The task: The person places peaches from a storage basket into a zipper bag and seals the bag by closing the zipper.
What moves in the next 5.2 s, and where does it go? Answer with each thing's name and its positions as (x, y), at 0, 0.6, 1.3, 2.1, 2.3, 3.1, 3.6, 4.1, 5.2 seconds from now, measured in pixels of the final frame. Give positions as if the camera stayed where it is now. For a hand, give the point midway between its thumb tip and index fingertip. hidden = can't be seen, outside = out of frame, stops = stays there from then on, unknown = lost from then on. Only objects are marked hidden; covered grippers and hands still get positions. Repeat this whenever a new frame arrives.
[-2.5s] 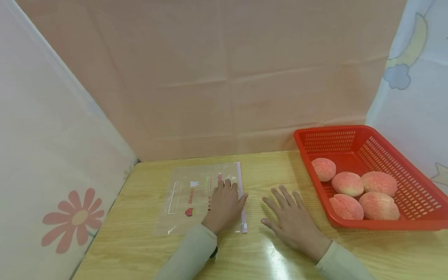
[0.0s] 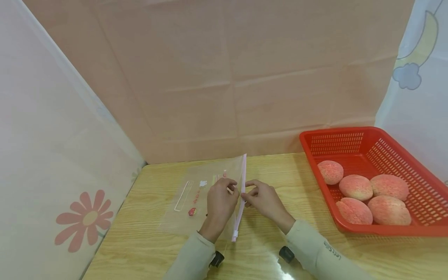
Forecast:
clear zipper bag with pink seal: (207, 198) (209, 198) (215, 194) (217, 193) (217, 193) (217, 195) stops
left hand: (239, 190) (237, 187) (227, 180) (223, 178) (222, 178) (228, 180) stops
right hand: (246, 192) (251, 194) (259, 198) (263, 202) (262, 203) (268, 201) (315, 195) (345, 204) unknown

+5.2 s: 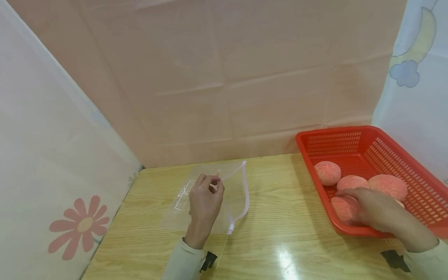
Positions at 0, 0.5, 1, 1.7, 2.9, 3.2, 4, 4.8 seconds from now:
pink peach: hidden (346, 207) (345, 197) (334, 181) (283, 189) (271, 194) (248, 199) (236, 203)

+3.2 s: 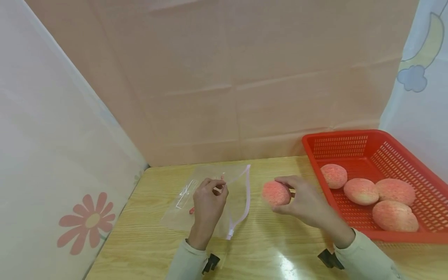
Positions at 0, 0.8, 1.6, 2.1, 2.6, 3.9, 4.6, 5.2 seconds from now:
pink peach: (277, 194) (254, 199) (241, 204) (241, 205) (240, 205) (230, 202) stops
right hand: (279, 196) (255, 202) (243, 207) (244, 209) (244, 208) (241, 204) (288, 197) (326, 188)

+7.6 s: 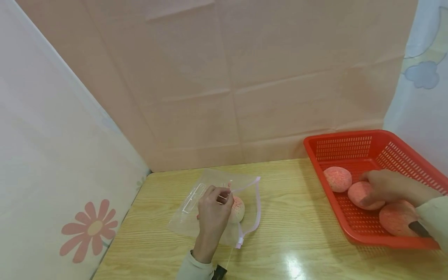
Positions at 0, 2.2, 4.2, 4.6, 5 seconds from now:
pink peach: (365, 195) (352, 171) (323, 173) (318, 174) (308, 181)
right hand: (364, 195) (357, 172) (325, 173) (320, 175) (310, 180)

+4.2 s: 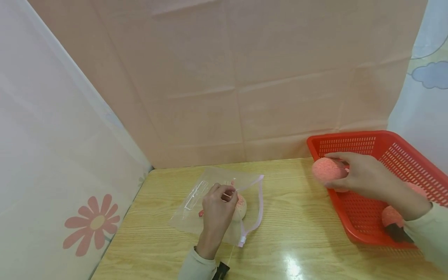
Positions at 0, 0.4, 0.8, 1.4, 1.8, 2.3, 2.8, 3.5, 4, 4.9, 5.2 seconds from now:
pink peach: (328, 172) (323, 173) (314, 179) (296, 187) (285, 193) (273, 197) (266, 200) (256, 206) (253, 207) stops
right hand: (329, 173) (324, 174) (314, 179) (296, 188) (287, 194) (276, 199) (269, 203) (261, 206) (258, 208) (254, 208) (253, 209)

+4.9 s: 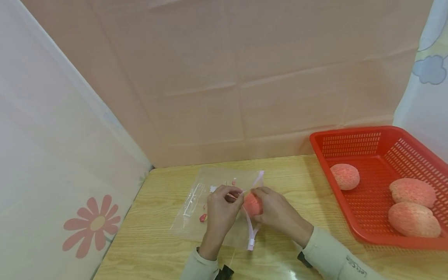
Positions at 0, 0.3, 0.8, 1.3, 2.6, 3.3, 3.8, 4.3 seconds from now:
pink peach: (253, 205) (252, 205) (252, 204) (253, 207) (243, 209) (239, 209) (235, 208) (231, 208)
left hand: (246, 197) (246, 197) (246, 198) (247, 199) (244, 196) (237, 194) stops
right hand: (257, 207) (255, 208) (256, 207) (256, 209) (248, 210) (247, 210) (242, 209) (238, 209)

